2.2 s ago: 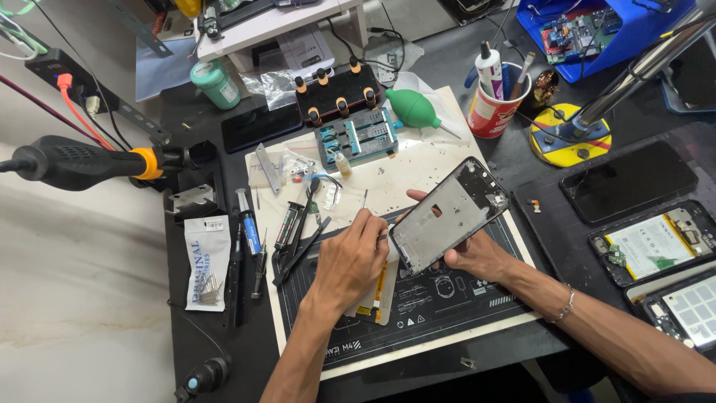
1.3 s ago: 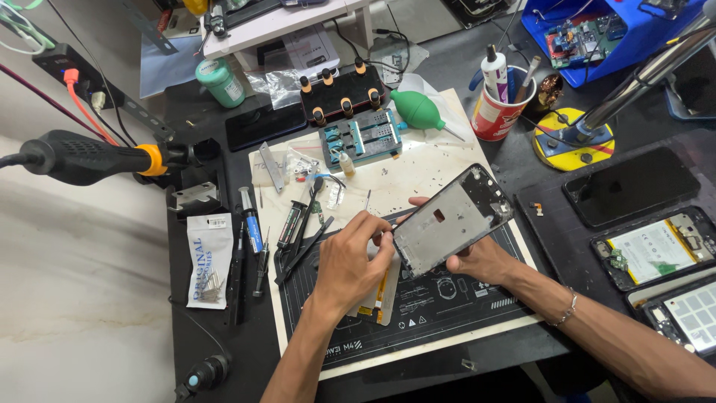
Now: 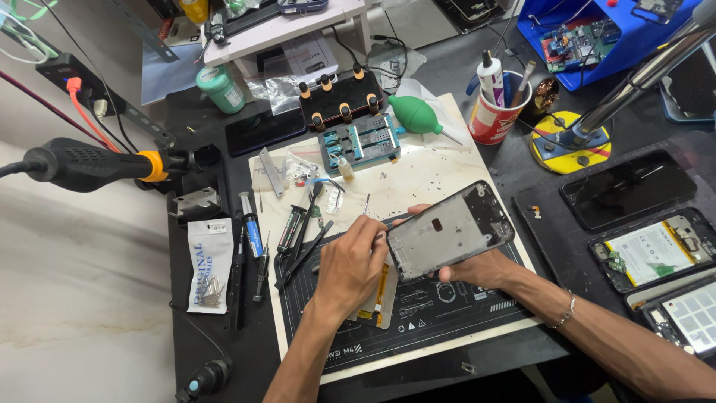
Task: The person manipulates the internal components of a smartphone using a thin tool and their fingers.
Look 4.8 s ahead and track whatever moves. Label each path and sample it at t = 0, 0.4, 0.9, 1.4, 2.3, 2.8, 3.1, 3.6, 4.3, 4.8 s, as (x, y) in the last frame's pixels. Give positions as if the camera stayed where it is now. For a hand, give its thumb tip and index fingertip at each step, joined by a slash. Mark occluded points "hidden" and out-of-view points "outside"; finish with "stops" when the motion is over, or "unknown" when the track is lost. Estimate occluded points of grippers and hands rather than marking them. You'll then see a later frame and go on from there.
right hand: (440, 282)/(412, 210) (439, 283)/(413, 210) (444, 279)/(415, 208) (443, 283)/(414, 211) (455, 266)/(416, 204) (452, 271)/(417, 205) (442, 292)/(410, 216) (447, 280)/(415, 205) (450, 279)/(414, 210) (445, 283)/(414, 211)

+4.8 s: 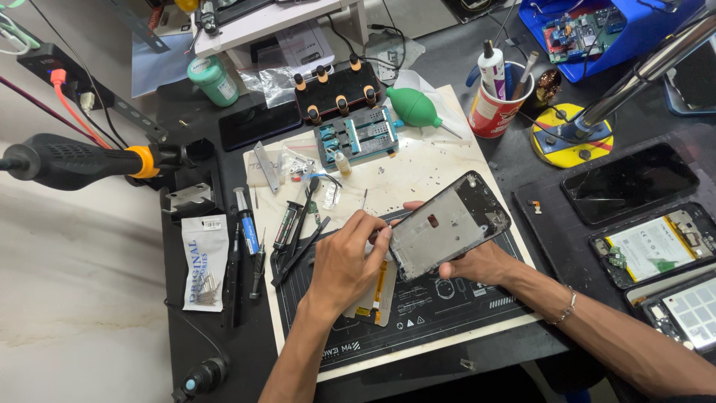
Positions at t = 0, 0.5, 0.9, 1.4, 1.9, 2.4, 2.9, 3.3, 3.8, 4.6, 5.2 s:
smartphone frame with grey inner plate: (450, 225) (446, 218) (447, 217) (445, 217) (443, 215) (437, 211) (435, 206) (430, 209) (426, 211) stops
thin metal scraping tool: (354, 243) (357, 244) (357, 244) (357, 244) (359, 245) (361, 252) (358, 253) (353, 258) stops
left hand: (388, 231)/(382, 234) (386, 241)/(385, 238) (386, 241)/(382, 239) (385, 242)/(383, 240) (385, 238)/(381, 240) (393, 245)/(392, 247) (392, 253)/(391, 252) (393, 253)/(391, 251) (394, 254)/(391, 252) stops
right hand: (441, 280)/(410, 206) (450, 259)/(418, 201) (453, 252)/(420, 202) (451, 249)/(418, 204) (450, 246)/(416, 201) (465, 226)/(406, 205) (465, 223)/(410, 203) (457, 229)/(409, 206) (450, 230)/(409, 214) stops

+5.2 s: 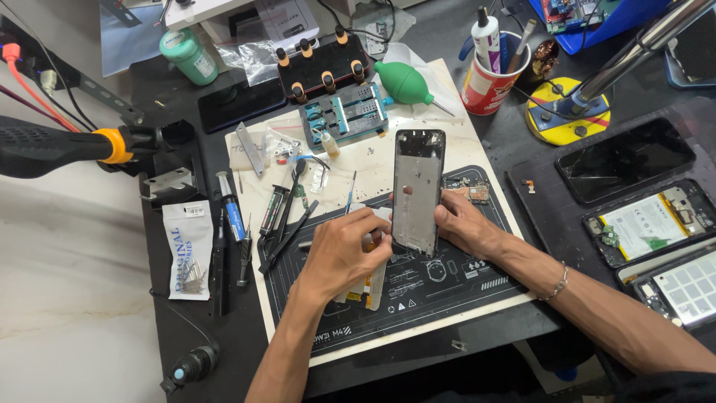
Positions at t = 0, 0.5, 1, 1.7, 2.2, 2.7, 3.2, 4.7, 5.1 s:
right hand: (442, 211)/(403, 197) (440, 205)/(407, 195) (441, 204)/(403, 189) (431, 233)/(409, 195) (429, 224)/(405, 194) (443, 215)/(407, 192) (435, 239)/(409, 195) (448, 214)/(409, 190) (451, 206)/(405, 189)

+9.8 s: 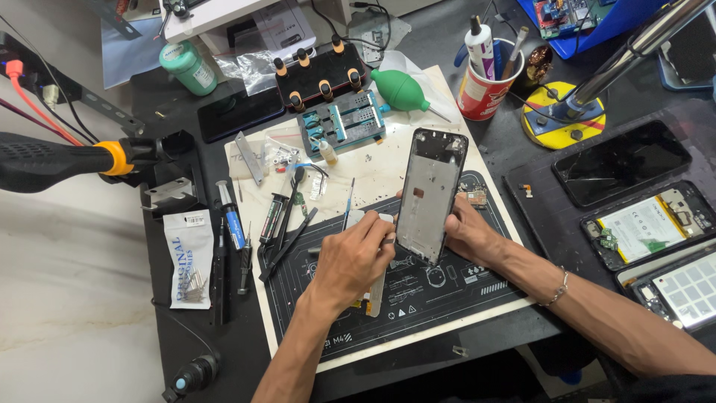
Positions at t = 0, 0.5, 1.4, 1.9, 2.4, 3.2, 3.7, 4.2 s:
right hand: (451, 221)/(405, 195) (458, 215)/(405, 193) (439, 230)/(403, 199) (445, 220)/(403, 198) (439, 231)/(402, 198) (451, 219)/(405, 192) (450, 218)/(404, 193) (455, 213)/(403, 192)

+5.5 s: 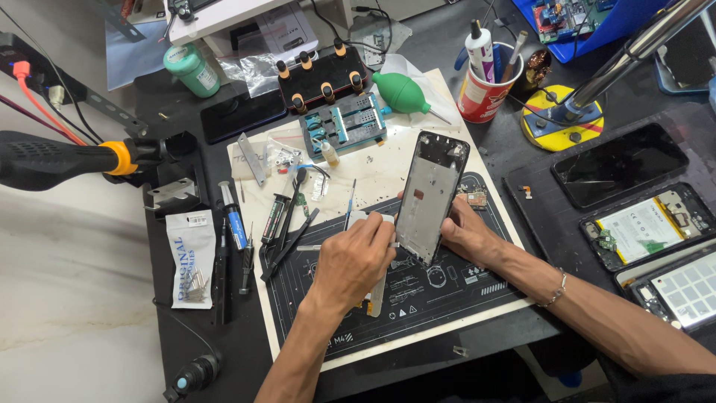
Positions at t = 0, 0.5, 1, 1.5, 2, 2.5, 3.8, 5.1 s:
smartphone frame with grey inner plate: (432, 197) (435, 194) (437, 192) (435, 193) (430, 197) (422, 207) (424, 181) (427, 181)
thin metal scraping tool: (348, 246) (356, 245) (357, 246) (356, 245) (357, 241) (362, 238) (353, 246) (342, 238)
left hand: (392, 246)/(383, 238) (390, 240)/(387, 235) (394, 238)/(390, 234) (392, 235)/(389, 231) (388, 231)/(385, 227) (380, 224)/(378, 224) (386, 227)/(379, 221) (379, 224)/(376, 219)
right hand: (449, 224)/(409, 193) (458, 216)/(405, 196) (462, 205)/(408, 193) (462, 208)/(407, 194) (455, 216)/(403, 201) (447, 229)/(403, 206) (451, 180)/(405, 179) (416, 223)/(406, 212)

